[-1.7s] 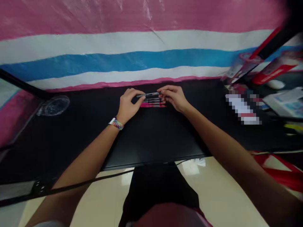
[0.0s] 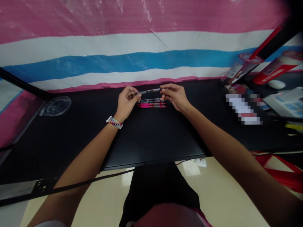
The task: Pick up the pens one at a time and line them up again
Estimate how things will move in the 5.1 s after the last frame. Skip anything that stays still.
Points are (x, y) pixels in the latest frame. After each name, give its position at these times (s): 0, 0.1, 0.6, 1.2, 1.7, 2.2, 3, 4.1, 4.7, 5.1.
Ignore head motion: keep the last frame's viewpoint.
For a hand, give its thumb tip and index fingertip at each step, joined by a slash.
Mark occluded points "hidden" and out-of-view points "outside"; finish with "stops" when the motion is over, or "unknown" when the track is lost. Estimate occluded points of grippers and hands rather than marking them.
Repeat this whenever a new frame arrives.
left hand: (143, 92)/(137, 95) (140, 89)/(137, 97) (138, 90)/(136, 94) (136, 89)/(136, 101) (144, 94)/(137, 85) (143, 92)/(142, 91) (142, 94)/(142, 92) (143, 95)/(143, 92) stops
right hand: (161, 90)/(161, 88) (161, 90)/(161, 88) (163, 88)/(164, 86) (161, 91)/(161, 89) (160, 91)/(162, 89) (160, 92)/(160, 89) (167, 87)/(159, 86) (165, 86)/(162, 85) (167, 84)/(163, 83) (167, 82)/(162, 83)

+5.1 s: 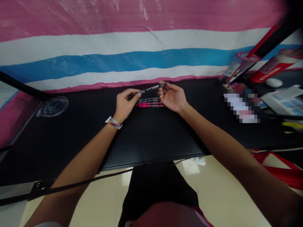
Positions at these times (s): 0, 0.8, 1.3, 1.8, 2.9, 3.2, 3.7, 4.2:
black gel pen: (151, 89) (150, 89) (151, 89) (150, 93) (150, 98) stops
left hand: (142, 93)/(141, 92) (141, 94)/(141, 91) (139, 93)/(140, 91) (138, 94)/(140, 93) (138, 90)/(140, 86) (139, 94)/(142, 90) (132, 96)/(136, 92) (135, 95)/(138, 93)
right hand: (165, 81)/(160, 83) (165, 84)/(162, 83) (162, 85)/(160, 84) (161, 93)/(158, 93) (160, 91)/(156, 85) (159, 93)/(153, 88) (152, 103)/(151, 108) (152, 109)/(152, 110)

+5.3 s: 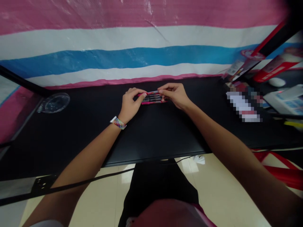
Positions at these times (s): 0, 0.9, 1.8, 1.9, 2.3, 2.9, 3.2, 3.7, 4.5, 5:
pink gel pen: (152, 93) (152, 89) (152, 86) (152, 87) (152, 89) (151, 89) (151, 89) (151, 90) (153, 87) (153, 87)
left hand: (147, 92)/(145, 98) (144, 89)/(139, 93) (139, 90)/(137, 88) (138, 90)/(136, 88) (141, 90)/(139, 93) (147, 96)/(139, 83) (147, 95)/(140, 81) (143, 93)/(143, 92) (142, 90)/(142, 89) (145, 90)/(143, 90)
right hand: (157, 92)/(159, 91) (161, 89)/(161, 86) (166, 86)/(165, 84) (167, 85)/(166, 84) (162, 89)/(161, 86) (161, 89)/(160, 87) (160, 89)/(160, 87) (161, 90)/(160, 88) (167, 83)/(158, 82) (168, 81)/(159, 80)

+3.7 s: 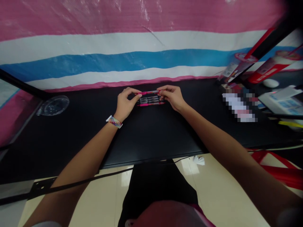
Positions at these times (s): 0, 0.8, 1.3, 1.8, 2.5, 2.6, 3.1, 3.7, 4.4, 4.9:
pink gel pen: (149, 93) (152, 89) (152, 89) (153, 89) (154, 88) (154, 89) (152, 90) (151, 94) (150, 96) (149, 97)
left hand: (141, 95)/(141, 94) (140, 93)/(140, 91) (143, 93)/(141, 92) (143, 93)/(141, 92) (143, 93)/(142, 93) (143, 93)/(142, 92) (144, 94)/(142, 93) (140, 95)/(141, 94) (138, 96)/(141, 96) (141, 92)/(142, 88)
right hand: (158, 92)/(158, 90) (164, 85)/(156, 85) (165, 84)/(157, 83) (165, 82)/(156, 82) (165, 82)/(156, 83) (165, 82)/(156, 83) (161, 86)/(161, 85) (161, 93)/(158, 92) (162, 94)/(157, 95) (162, 83)/(160, 79)

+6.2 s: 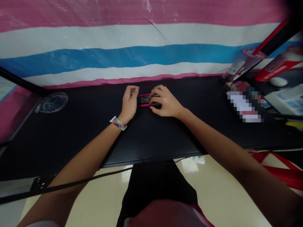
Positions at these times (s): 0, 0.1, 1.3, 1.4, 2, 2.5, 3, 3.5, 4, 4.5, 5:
pink gel pen: (150, 105) (151, 106) (150, 92) (149, 91) (149, 88) (149, 88) (151, 85) (150, 89) stops
left hand: (138, 87)/(139, 90) (138, 87)/(139, 90) (140, 87)/(141, 101) (137, 85)/(141, 98) (135, 83)/(136, 91) (138, 86)/(136, 91) (135, 88)/(135, 86) (136, 87)/(137, 96) (141, 88)/(137, 81) (141, 89)/(140, 96) (142, 92)/(142, 91)
right hand: (152, 108)/(150, 108) (150, 110)/(149, 108) (158, 92)/(158, 88) (158, 91)/(158, 88) (159, 88)/(160, 86) (161, 88)/(160, 86) (166, 83)/(168, 81) (161, 88)/(161, 86) stops

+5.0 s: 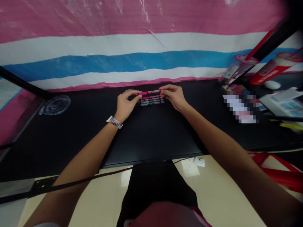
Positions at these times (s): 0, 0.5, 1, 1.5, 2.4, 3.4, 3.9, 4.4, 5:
left hand: (142, 95)/(142, 94) (142, 94)/(142, 93) (142, 92)/(141, 92) (143, 93)/(142, 92) (144, 93)/(142, 91) (140, 96)/(143, 95) (139, 93)/(140, 90) (139, 90)/(142, 83) (140, 92)/(145, 86)
right hand: (160, 92)/(160, 90) (160, 92)/(160, 90) (165, 83)/(156, 86) (167, 82)/(158, 85) (166, 82)/(158, 85) (161, 95)/(156, 94) (163, 92)/(158, 88) (162, 93)/(156, 86) (161, 98)/(155, 91)

